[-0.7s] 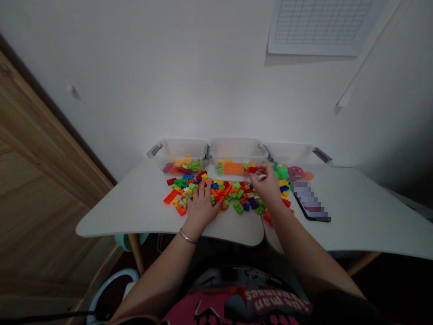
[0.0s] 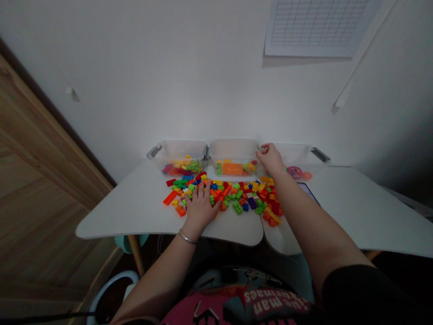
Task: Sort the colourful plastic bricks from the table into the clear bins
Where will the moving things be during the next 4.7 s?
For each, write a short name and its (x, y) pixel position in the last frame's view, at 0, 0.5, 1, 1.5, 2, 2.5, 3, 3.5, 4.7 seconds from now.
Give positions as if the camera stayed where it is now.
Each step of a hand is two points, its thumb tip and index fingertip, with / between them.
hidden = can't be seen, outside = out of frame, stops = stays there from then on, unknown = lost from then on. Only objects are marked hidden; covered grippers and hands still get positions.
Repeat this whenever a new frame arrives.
small lime green brick: hidden hidden hidden (233, 200) (242, 182) (257, 146) hidden hidden hidden
right hand: (257, 152)/(261, 148) (243, 176)/(243, 168) (230, 202)/(226, 198) (232, 200)/(230, 201) (241, 185)/(243, 175) (254, 148)/(256, 145) (250, 152)/(249, 154) (248, 158)/(246, 154) (230, 193)/(225, 187)

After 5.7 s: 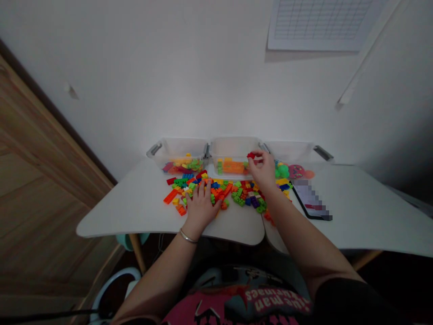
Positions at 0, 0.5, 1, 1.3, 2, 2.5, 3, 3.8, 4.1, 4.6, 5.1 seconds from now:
small red brick: (251, 155) (249, 150) (239, 165) stops
small lime green brick: hidden hidden hidden hidden hidden hidden (233, 185) (248, 146) (246, 150) hidden hidden
right hand: (250, 159)/(251, 154) (247, 152)/(246, 152) (248, 153)/(245, 153) (241, 169)/(236, 165) (229, 194)/(221, 187) (229, 192)/(226, 188) (231, 188)/(229, 184) (249, 149)/(248, 147) (248, 151)/(245, 150) (251, 154)/(249, 150) (249, 196)/(248, 193)

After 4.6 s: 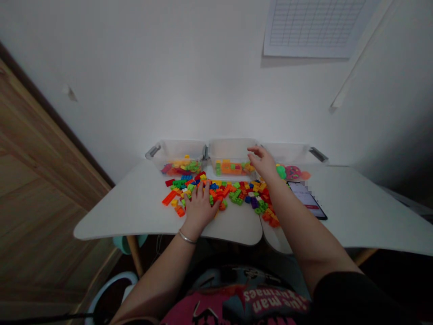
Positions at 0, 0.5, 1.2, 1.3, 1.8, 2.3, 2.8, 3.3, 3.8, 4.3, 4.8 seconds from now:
small blue brick: (248, 200) (248, 197) (248, 193) (248, 191) (252, 185) (258, 152) (247, 153) (242, 167) stops
right hand: (249, 156)/(247, 151) (248, 197)/(246, 194) (245, 196)/(245, 192) (245, 193)/(245, 190) (252, 187)/(252, 182) (256, 156)/(258, 150) (248, 156)/(247, 152) (249, 161)/(248, 154) (237, 202)/(236, 196) (237, 204)/(237, 201) (239, 204)/(241, 198)

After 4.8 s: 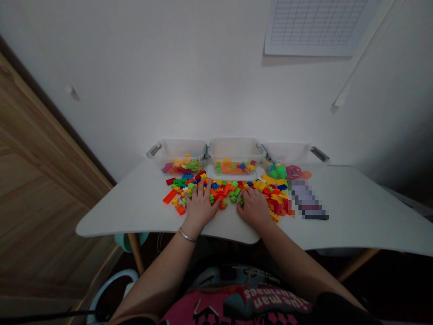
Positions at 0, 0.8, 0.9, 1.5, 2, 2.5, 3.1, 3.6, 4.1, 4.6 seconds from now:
small lime green brick: (241, 202) (252, 161) (252, 151) hidden hidden hidden hidden hidden hidden hidden
small lime green brick: (233, 199) (233, 199) (233, 199) (233, 199) (233, 199) (233, 199) (234, 200) (244, 176) (248, 148) hidden
right hand: (239, 202)/(241, 197) (250, 164)/(253, 160) (251, 155)/(255, 152) (244, 153)/(245, 154) (246, 167)/(243, 165) (232, 200)/(236, 196) (234, 203)/(234, 200) (244, 179)/(247, 176) (248, 149)/(250, 151) (248, 153)/(246, 153)

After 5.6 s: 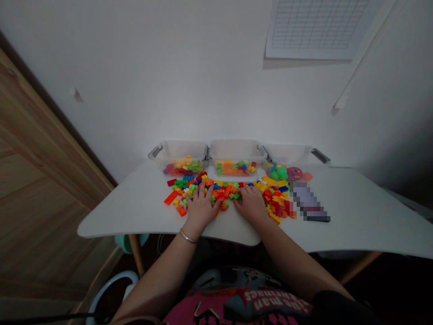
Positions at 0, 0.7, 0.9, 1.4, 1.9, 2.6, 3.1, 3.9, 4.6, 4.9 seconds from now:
small lime green brick: hidden (237, 190) (236, 187) (228, 174) (216, 148) hidden hidden hidden hidden hidden
left hand: (219, 200)/(212, 185) (223, 192)/(223, 186) (232, 191)/(233, 187) (228, 179)/(227, 169) (217, 152)/(217, 143) (219, 154)/(224, 153) (228, 170)/(232, 165) (231, 194)/(227, 191) stops

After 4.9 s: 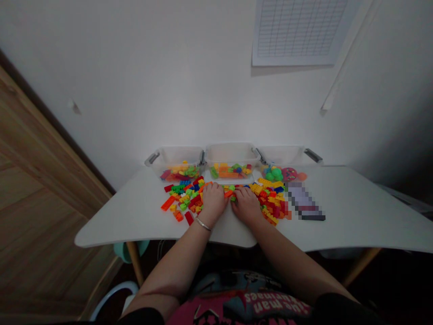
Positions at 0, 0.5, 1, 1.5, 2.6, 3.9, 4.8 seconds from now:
long orange brick: (228, 193) (221, 165) (215, 157) hidden (221, 168) stops
small lime green brick: hidden hidden hidden hidden (232, 188) (217, 158) hidden
left hand: (228, 196)/(222, 193) (217, 169)/(215, 165) (214, 158)/(215, 155) (214, 158)/(216, 157) (233, 199)/(234, 197) (218, 161)/(216, 158) (218, 157)/(216, 158)
right hand: (234, 200)/(233, 194) (234, 201)/(234, 192) (234, 202)/(233, 192) (234, 201)/(233, 191) (243, 198)/(241, 182) (240, 197)/(236, 190) (240, 198)/(236, 190)

